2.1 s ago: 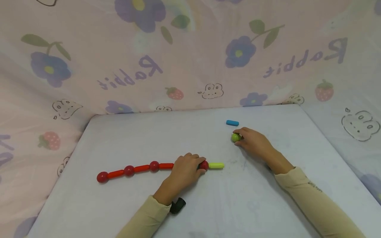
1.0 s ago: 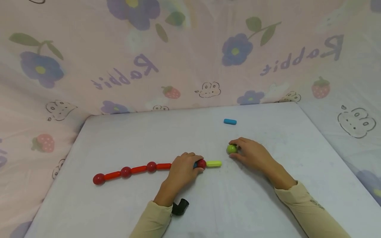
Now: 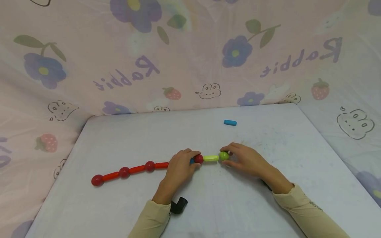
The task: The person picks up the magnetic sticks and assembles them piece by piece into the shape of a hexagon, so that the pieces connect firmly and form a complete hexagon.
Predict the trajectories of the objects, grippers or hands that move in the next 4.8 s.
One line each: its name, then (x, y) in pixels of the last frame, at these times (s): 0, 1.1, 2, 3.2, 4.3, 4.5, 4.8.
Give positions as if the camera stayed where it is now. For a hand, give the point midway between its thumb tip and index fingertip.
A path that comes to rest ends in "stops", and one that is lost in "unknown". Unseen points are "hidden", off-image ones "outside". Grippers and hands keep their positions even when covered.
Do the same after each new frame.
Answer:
blue magnetic stick: (230, 122) (230, 122) (230, 122) (230, 129) (236, 149) (236, 154) (236, 157)
right hand: (224, 159) (232, 145) (231, 123) (230, 130) (236, 151) (236, 156) (236, 159)

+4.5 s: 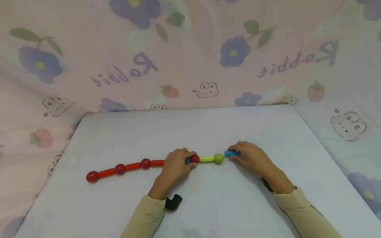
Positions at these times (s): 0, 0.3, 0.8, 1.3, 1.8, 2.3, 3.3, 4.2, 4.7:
magnetic stick-and-ball chain: (158, 163) (158, 163) (158, 162) (158, 163) (158, 163) (156, 163) (168, 154) (179, 146) (180, 143)
green magnetic ball: (218, 159) (218, 159) (218, 159) (218, 159) (219, 164) (219, 166) (220, 167) (223, 163) (223, 164)
blue magnetic stick: (232, 153) (232, 156) (231, 158) (230, 163) (230, 173) (230, 177) (226, 182) (223, 178) (223, 179)
left hand: (198, 161) (198, 161) (198, 161) (198, 161) (198, 161) (190, 161) (179, 153) (177, 148) (172, 147)
right hand: (232, 155) (232, 158) (229, 161) (225, 162) (222, 166) (220, 169) (222, 169) (225, 166) (224, 166)

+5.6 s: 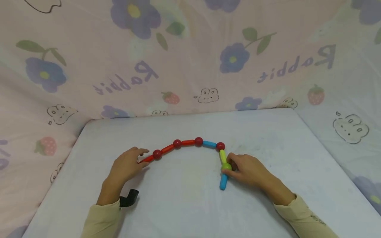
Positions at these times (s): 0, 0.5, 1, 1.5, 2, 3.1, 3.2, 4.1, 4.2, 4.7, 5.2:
green magnetic ball: (226, 168) (226, 168) (226, 167) (225, 168) (225, 168) hidden hidden hidden hidden (220, 181) (214, 182)
blue magnetic stick: (223, 182) (223, 181) (222, 181) (221, 180) (221, 180) (216, 178) (215, 179) (211, 182) (210, 182) (207, 182) (201, 182)
left hand: (150, 159) (150, 166) (162, 163) (169, 177) (178, 182) (190, 181) (191, 181) (200, 186) (200, 187) (196, 186) (173, 170)
right hand: (228, 171) (228, 171) (228, 171) (227, 165) (221, 175) (217, 181) (216, 182) (211, 186) (211, 186) (217, 174) (222, 164)

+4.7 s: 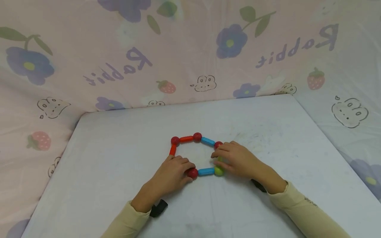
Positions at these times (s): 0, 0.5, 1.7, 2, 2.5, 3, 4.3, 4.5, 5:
green magnetic ball: (219, 171) (213, 172) (211, 176) (209, 173) (208, 169) (207, 169) (206, 167) (206, 167) (201, 168)
blue magnetic stick: (206, 172) (200, 172) (198, 174) (196, 172) (195, 168) (194, 168) (194, 166) (194, 166) (189, 165)
left hand: (195, 176) (172, 161) (170, 160) (168, 160) (166, 160) (165, 160) (176, 164) (182, 167) (179, 165)
right hand: (215, 163) (220, 154) (220, 159) (222, 156) (224, 154) (224, 154) (224, 154) (224, 154) (223, 159)

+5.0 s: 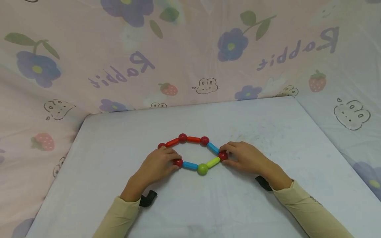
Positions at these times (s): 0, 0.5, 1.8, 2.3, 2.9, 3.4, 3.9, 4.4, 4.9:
magnetic stick-and-ball chain: (194, 139) (195, 139) (200, 142) (203, 141) (212, 141) (213, 141) (214, 140) (215, 135) (215, 135)
green magnetic ball: (202, 169) (193, 170) (191, 173) (191, 173) (189, 173) (188, 171) (187, 168) (189, 164) (189, 165)
blue magnetic stick: (190, 166) (183, 163) (183, 164) (182, 164) (179, 165) (178, 163) (178, 160) (181, 156) (182, 156)
left hand: (180, 165) (174, 159) (179, 158) (177, 159) (173, 161) (173, 159) (173, 155) (178, 150) (178, 149)
right hand: (224, 160) (220, 167) (210, 153) (213, 151) (223, 150) (224, 150) (225, 148) (224, 144) (224, 144)

